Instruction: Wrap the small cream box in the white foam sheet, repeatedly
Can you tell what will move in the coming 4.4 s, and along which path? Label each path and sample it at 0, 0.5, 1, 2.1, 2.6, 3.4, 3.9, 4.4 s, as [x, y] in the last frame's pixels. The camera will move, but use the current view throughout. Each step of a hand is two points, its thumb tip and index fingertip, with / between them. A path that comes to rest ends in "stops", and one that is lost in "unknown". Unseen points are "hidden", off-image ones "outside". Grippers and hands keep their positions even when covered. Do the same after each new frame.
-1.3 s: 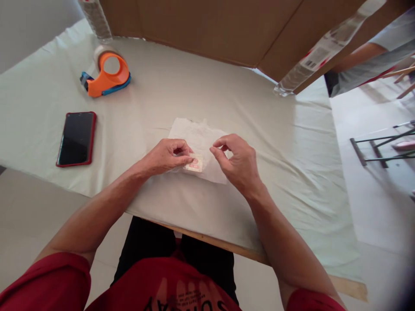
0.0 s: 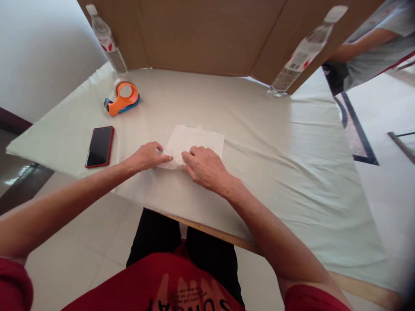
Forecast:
white foam sheet: [193, 145] [198, 144] [203, 144] [205, 153] [203, 151] [195, 148] stops
left hand: [172, 158]/[163, 152] [175, 156]/[170, 154] [182, 157]/[187, 157] [191, 164]/[193, 162] [192, 164]/[194, 163] [190, 164]/[193, 150] [192, 162]/[194, 153] [192, 160]/[199, 157]
right hand: [187, 165]/[186, 161] [187, 164]/[185, 163] [189, 165]/[186, 145] [212, 166]/[219, 153] [206, 158]/[217, 140] [194, 169]/[197, 141] [208, 155]/[207, 138] [204, 148]/[200, 138]

